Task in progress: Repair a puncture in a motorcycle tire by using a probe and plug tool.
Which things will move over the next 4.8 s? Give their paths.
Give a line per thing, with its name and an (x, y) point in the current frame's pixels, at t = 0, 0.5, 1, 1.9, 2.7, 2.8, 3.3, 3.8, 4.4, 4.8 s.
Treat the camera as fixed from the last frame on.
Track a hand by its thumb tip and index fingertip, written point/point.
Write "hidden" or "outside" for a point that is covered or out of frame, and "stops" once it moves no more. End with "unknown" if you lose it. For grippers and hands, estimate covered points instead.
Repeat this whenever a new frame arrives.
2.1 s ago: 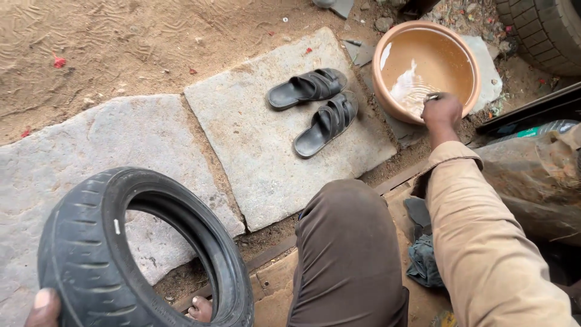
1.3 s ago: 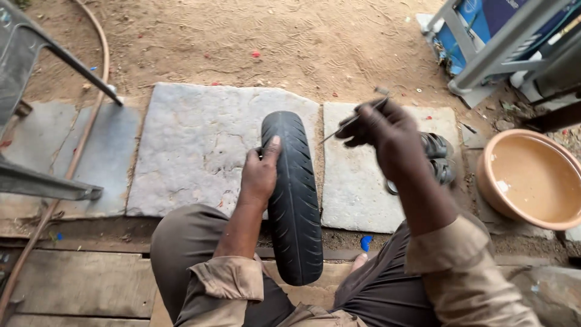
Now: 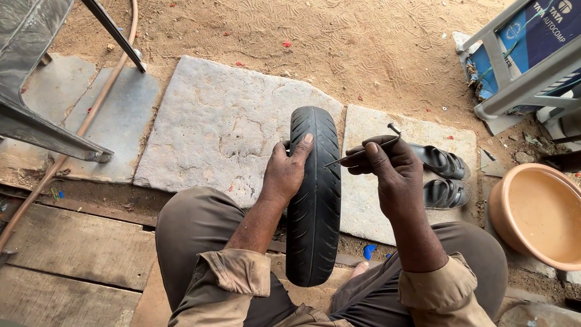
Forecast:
bent metal probe tool: (363, 151) (362, 156) (367, 159) (365, 163) stops
right hand: (370, 147)/(363, 147) (357, 157)/(354, 153) (350, 165)/(348, 160) (361, 163)/(354, 159) (363, 163)/(356, 159) (362, 164)/(356, 160) (350, 169)/(347, 167) stops

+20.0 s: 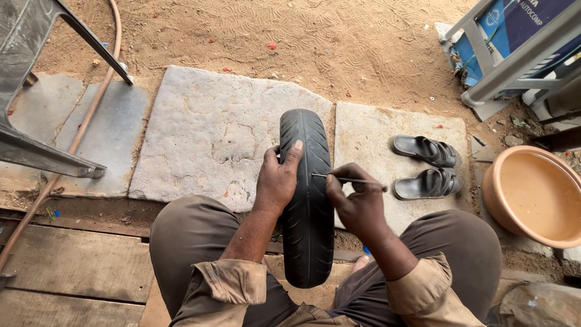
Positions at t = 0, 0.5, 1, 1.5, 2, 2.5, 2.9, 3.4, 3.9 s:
bent metal probe tool: (350, 180) (351, 173) (348, 178) (353, 169) stops
right hand: (329, 179)/(331, 179) (335, 175)/(335, 176) (330, 180)/(332, 179) (343, 170)/(341, 173) stops

